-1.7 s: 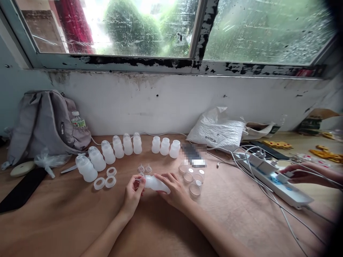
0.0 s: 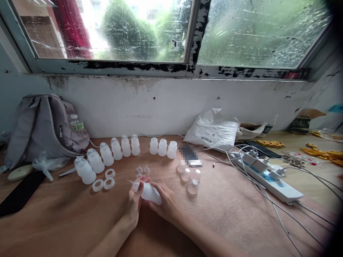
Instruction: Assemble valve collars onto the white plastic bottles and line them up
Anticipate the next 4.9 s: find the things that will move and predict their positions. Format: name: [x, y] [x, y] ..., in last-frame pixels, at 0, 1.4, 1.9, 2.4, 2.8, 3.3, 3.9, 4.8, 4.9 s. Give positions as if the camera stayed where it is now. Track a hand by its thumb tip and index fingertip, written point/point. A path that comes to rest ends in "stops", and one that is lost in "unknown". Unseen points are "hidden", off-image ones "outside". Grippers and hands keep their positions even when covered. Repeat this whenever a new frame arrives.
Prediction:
white plastic bottle with collar and teat: [149, 193] [144, 190] [148, 189] [148, 191] [149, 193] [151, 197] [152, 199] [153, 186] [153, 186]
clear plastic cap: [192, 188] [192, 188] [171, 173] [162, 181] [164, 186] [165, 192] [164, 195] [153, 176] [153, 175]
left hand: [141, 181]/[144, 177] [146, 183]/[148, 178] [152, 192]/[152, 184] [152, 193]/[151, 184] [152, 194]/[152, 186] [156, 200]/[155, 190] [158, 202]/[154, 194] [153, 192]/[150, 180] [155, 194]/[149, 177]
right hand: [149, 202]/[149, 186] [187, 174]/[189, 175] [178, 171]/[172, 168] [168, 178]/[164, 177] [168, 178]/[170, 188] [168, 179]/[170, 195] [167, 181]/[166, 195] [171, 175]/[166, 176] [171, 176]/[166, 176]

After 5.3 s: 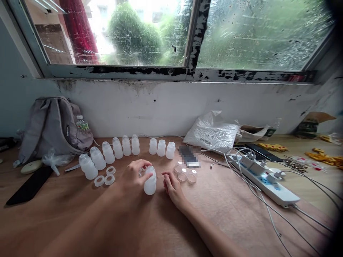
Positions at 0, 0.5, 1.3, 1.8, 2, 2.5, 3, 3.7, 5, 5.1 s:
white plastic bottle with collar and teat: [150, 182] [144, 146] stops
white collar ring: [109, 180] [109, 180] [109, 180] [112, 180] [113, 181] [134, 176] [145, 174] [149, 183] [155, 184] [155, 184]
white collar ring: [110, 171] hidden hidden hidden [114, 171] [131, 168] stops
clear silicone teat: [138, 175] [138, 175] [138, 175] [138, 175] [138, 175] [148, 182] [149, 185] [151, 183] [154, 183] [154, 182]
left hand: [151, 173]/[152, 166] [148, 138]/[148, 136] [145, 138]/[145, 133] [116, 178]/[116, 166] [116, 182]/[116, 170] [136, 179]/[134, 172] [147, 178]/[146, 172] [152, 183]/[153, 181] [153, 190]/[155, 188] [153, 187]/[154, 187]
right hand: [166, 175]/[162, 176] [166, 175]/[162, 174] [165, 175]/[162, 174] [154, 181]/[152, 180] [141, 178]/[142, 172] [152, 182]/[151, 180] [159, 179]/[155, 175] [162, 185]/[153, 177] [158, 184]/[160, 184] [157, 183]/[160, 184]

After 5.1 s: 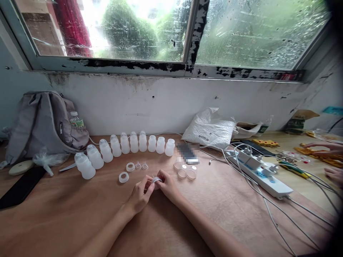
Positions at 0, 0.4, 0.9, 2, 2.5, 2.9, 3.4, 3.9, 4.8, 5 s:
white plastic bottle: [152, 143] [152, 143] [151, 144] [155, 177] [157, 180] [157, 180] [153, 182] [148, 186] [142, 181] [145, 177]
white collar ring: [156, 181] [150, 178] [137, 169] [144, 173] [148, 175] [148, 175] [145, 176] [139, 180] [141, 174] [146, 170]
clear silicone teat: [155, 180] [148, 178] [134, 169] [140, 173] [143, 174] [143, 175] [138, 175] [133, 176] [141, 171] [146, 165]
left hand: [154, 184]/[156, 185] [148, 175]/[148, 175] [134, 167]/[135, 168] [143, 172]/[144, 171] [143, 176]/[144, 168] [142, 173]/[141, 167] [146, 173]/[148, 170] [142, 175]/[148, 175] [151, 179]/[145, 172] [153, 182]/[145, 171]
right hand: [158, 181]/[161, 181] [152, 177]/[151, 174] [152, 144]/[151, 140] [156, 183]/[157, 172] [158, 187]/[156, 174] [158, 187]/[157, 174] [153, 189]/[153, 176] [147, 192]/[149, 181] [180, 165]/[183, 163] [178, 167]/[179, 166]

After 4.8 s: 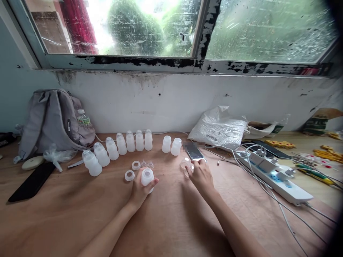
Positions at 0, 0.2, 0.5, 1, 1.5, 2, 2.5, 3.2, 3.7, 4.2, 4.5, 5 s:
white plastic bottle: [148, 181] [151, 176] [154, 177] [153, 181] [151, 183] [159, 149] [157, 142] stops
white collar ring: [147, 174] [152, 169] [163, 172] [164, 175] [161, 178] [165, 144] hidden hidden hidden hidden hidden hidden
white collar ring: [130, 176] [130, 176] [130, 176] [130, 176] [130, 176] [131, 175] [131, 174] [136, 170] [154, 180] [151, 182] [158, 182] [159, 181]
clear silicone teat: [147, 171] [153, 164] [167, 170] [169, 173] hidden hidden hidden hidden hidden hidden hidden hidden
clear silicone teat: [151, 165] [151, 165] [151, 165] [151, 165] [151, 165] [151, 165] [151, 165] [149, 171] [161, 176] [152, 182] [157, 180] [158, 180]
clear plastic cap: [189, 170] [188, 168] [178, 163] [170, 173] [166, 176] [169, 141] hidden hidden hidden hidden hidden hidden
left hand: [157, 179]/[151, 172] [159, 182]/[151, 170] [159, 183]/[154, 169] [153, 176]/[154, 174] [140, 172]/[149, 175] [141, 169]/[141, 162] [136, 171]/[131, 164] [140, 171]/[137, 164] [155, 185]/[157, 176] [153, 186]/[155, 173] [155, 183]/[157, 179] [158, 184]/[160, 179]
right hand: [188, 166]/[190, 163] [185, 167]/[186, 166] [186, 161]/[183, 156] [175, 170]/[171, 167] [169, 173]/[166, 172] [166, 142]/[164, 135] [158, 134]/[156, 130] [150, 172]/[151, 170] [163, 176]/[160, 170] [154, 182]/[152, 180] [161, 171]/[158, 177] [162, 182]/[162, 181]

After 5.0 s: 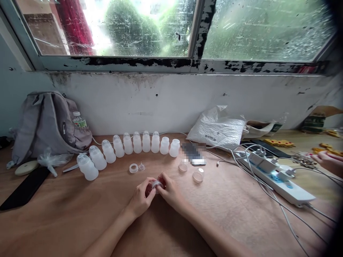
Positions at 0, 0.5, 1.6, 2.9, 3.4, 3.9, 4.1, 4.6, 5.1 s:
white plastic bottle: [165, 146] [165, 146] [163, 147] [155, 181] [157, 180] [155, 182] [155, 182] [150, 192] [151, 188]
white collar ring: [157, 185] [157, 186] [132, 171] [144, 178] [145, 175] [145, 179] [145, 178] [140, 187] [145, 174]
clear silicone teat: [156, 184] [156, 186] [128, 171] [139, 177] [140, 173] [141, 176] [140, 176] [141, 171] [142, 166]
left hand: [156, 189]/[158, 183] [156, 193]/[158, 186] [129, 170]/[132, 172] [140, 175]/[140, 177] [140, 177]/[142, 168] [143, 176]/[140, 167] [141, 174]/[139, 168] [144, 178]/[142, 173] [146, 179]/[145, 170]
right hand: [159, 186]/[160, 185] [160, 187]/[159, 183] [162, 146]/[163, 145] [155, 186]/[156, 176] [155, 188]/[156, 176] [155, 189]/[156, 178] [155, 188]/[156, 178] [146, 200]/[148, 190] [153, 182]/[149, 188]

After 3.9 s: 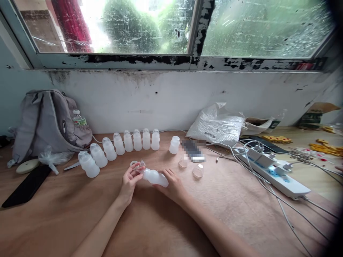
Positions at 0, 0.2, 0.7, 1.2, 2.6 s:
white plastic bottle: [156, 178] [155, 177] [151, 187] [151, 183] [152, 183]
white collar ring: [146, 174] [146, 174] [141, 182] [146, 169] [160, 179]
clear silicone teat: [141, 172] [141, 172] [142, 167] [143, 162] [165, 177]
clear plastic cap: [183, 163] [183, 163] [183, 163] [183, 163] [167, 176]
left hand: [143, 172]/[141, 163] [142, 170]/[140, 165] [145, 173]/[143, 169] [147, 174]/[145, 166] [156, 190]/[155, 175]
right hand: [156, 184]/[156, 174] [156, 183]/[157, 173] [147, 194]/[149, 185] [154, 177]/[150, 183] [166, 167]/[176, 177]

